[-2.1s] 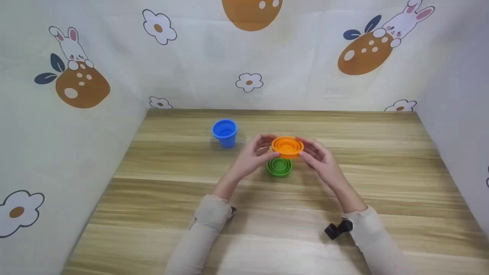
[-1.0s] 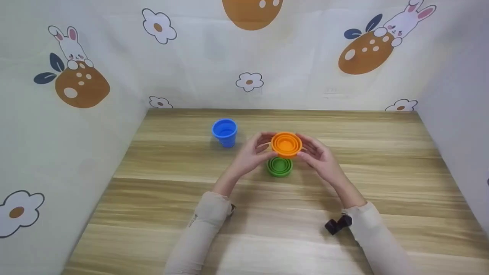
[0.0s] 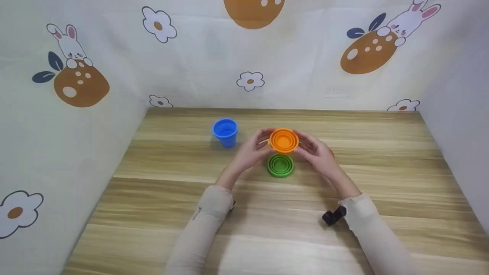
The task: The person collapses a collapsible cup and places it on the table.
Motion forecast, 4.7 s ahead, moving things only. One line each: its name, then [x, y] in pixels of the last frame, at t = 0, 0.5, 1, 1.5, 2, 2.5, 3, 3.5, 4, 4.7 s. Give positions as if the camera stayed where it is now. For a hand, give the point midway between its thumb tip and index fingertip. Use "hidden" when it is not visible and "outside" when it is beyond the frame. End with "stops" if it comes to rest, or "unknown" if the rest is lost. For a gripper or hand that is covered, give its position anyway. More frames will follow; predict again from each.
left hand: [272, 142] [270, 139] [270, 140] [270, 143] [270, 145] [269, 145] [270, 146] [268, 146] [275, 140] [247, 120]
right hand: [292, 143] [288, 140] [286, 141] [283, 144] [283, 145] [282, 144] [284, 145] [284, 145] [284, 137] [263, 129]

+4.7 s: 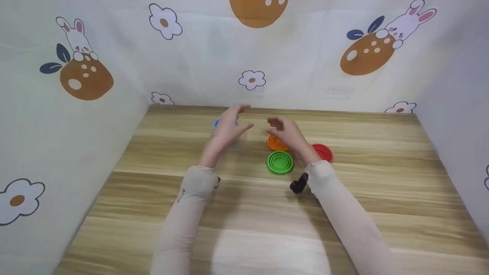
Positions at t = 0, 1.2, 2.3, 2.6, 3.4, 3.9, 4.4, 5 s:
blue collapsible cup: [217, 125] [227, 128] [244, 121] [254, 123] [276, 134] [282, 143] [283, 148] [283, 151]
left hand: [248, 117] [214, 129] [232, 121] [242, 120] [263, 128] [271, 136] [276, 143] [276, 145]
right hand: [264, 126] [236, 132] [252, 127] [262, 126] [277, 132] [283, 140] [284, 144] [284, 144]

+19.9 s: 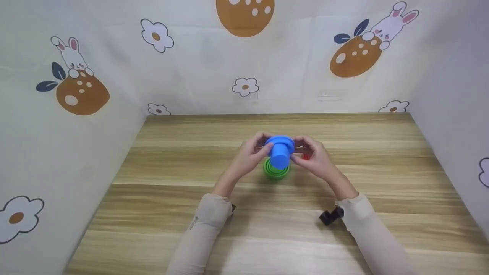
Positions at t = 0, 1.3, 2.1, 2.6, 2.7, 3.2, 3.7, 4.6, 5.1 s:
left hand: [271, 144] [273, 150] [277, 151] [278, 150] [278, 150] [279, 151] [278, 152] stops

